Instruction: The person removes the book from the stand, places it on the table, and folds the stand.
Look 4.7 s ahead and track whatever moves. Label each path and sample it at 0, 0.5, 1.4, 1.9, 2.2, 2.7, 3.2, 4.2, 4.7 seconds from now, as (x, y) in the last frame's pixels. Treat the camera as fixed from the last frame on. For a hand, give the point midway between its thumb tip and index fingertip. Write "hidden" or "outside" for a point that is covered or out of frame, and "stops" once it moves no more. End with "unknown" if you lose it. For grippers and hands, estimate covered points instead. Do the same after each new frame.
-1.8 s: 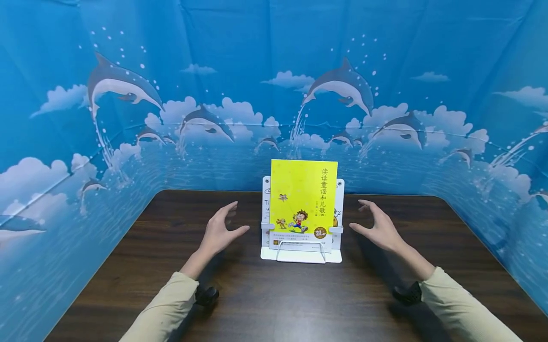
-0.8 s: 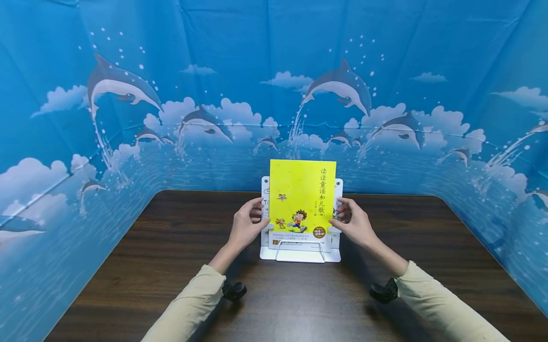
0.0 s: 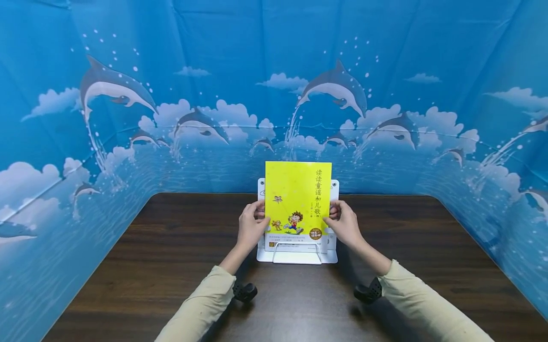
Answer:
yellow children's book: (297, 206) (298, 206) (297, 202) (298, 190) (301, 182) (306, 175) (317, 179) (361, 205) (378, 225)
left hand: (262, 209) (262, 209) (261, 204) (260, 192) (260, 183) (263, 178) (274, 180) (319, 206) (339, 223)
right hand: (321, 211) (321, 211) (321, 204) (323, 193) (325, 186) (330, 181) (346, 181) (390, 202) (403, 218)

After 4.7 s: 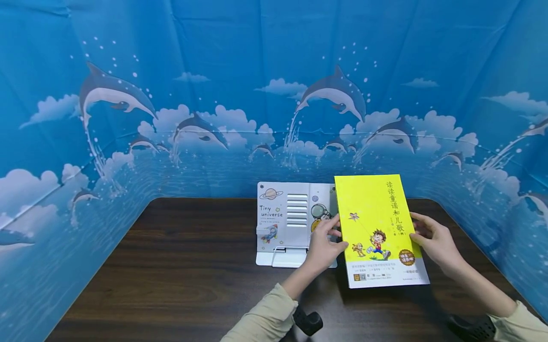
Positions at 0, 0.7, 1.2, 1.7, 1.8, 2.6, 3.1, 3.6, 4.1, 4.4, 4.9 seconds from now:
yellow children's book: (378, 229) (385, 246) (387, 254) (384, 257) (384, 257) (381, 254) (382, 256) (381, 257) (382, 252) stops
left hand: (339, 228) (351, 245) (350, 256) (348, 262) (349, 263) (350, 263) (349, 263) (353, 258) (345, 240) (315, 225) (255, 213)
right hand: (403, 222) (410, 240) (409, 248) (407, 254) (406, 255) (406, 255) (407, 257) (403, 248) (381, 231) (370, 219) (348, 215)

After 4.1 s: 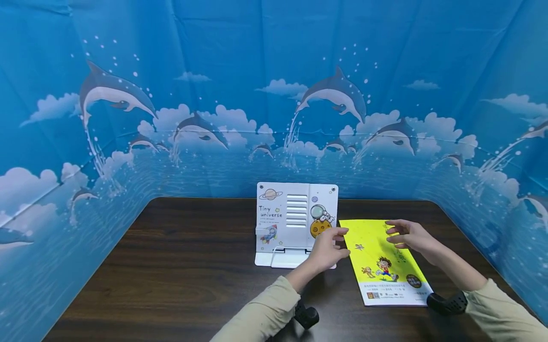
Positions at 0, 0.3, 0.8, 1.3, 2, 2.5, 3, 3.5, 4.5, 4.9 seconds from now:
left hand: (344, 241) (315, 226) (255, 213) (251, 214) (253, 213) (252, 214) (249, 223) (250, 230) (247, 207) (249, 205)
right hand: (381, 233) (370, 220) (347, 215) (333, 218) (331, 218) (331, 217) (326, 213) (323, 208) (315, 235) (305, 255)

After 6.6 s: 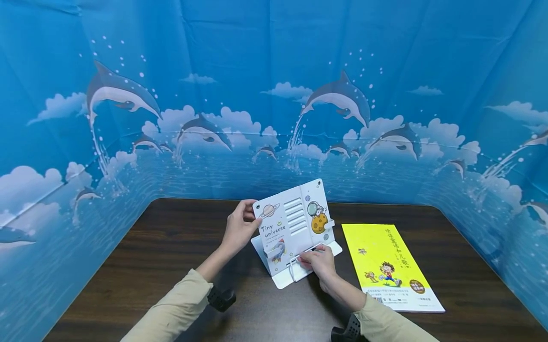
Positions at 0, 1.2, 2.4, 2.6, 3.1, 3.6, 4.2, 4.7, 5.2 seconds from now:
left hand: (254, 211) (263, 225) (280, 231) (280, 231) (279, 231) (279, 229) (269, 233) (263, 241) (266, 249)
right hand: (302, 252) (305, 242) (304, 236) (305, 237) (305, 238) (304, 239) (307, 231) (290, 238) (281, 236)

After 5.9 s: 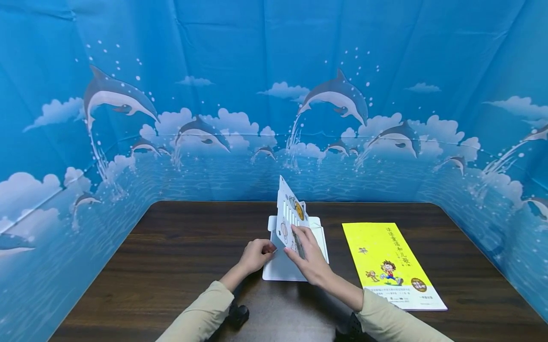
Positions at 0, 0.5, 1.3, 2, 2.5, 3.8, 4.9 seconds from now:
left hand: (268, 253) (268, 253) (268, 253) (270, 253) (271, 254) (271, 223) (255, 235)
right hand: (281, 236) (285, 234) (302, 231) (301, 231) (301, 231) (280, 237) (283, 251)

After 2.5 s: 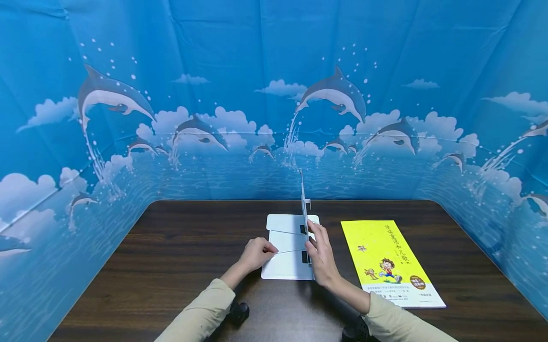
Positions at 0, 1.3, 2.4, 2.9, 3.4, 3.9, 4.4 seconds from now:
white folding book stand: (300, 237) (289, 232) (284, 233) (279, 239) (278, 242) stops
left hand: (269, 253) (269, 222) (253, 234) (240, 247) (237, 256) (236, 264) (236, 264)
right hand: (299, 230) (278, 236) (281, 250) (287, 261) (289, 264) (291, 265) (297, 253)

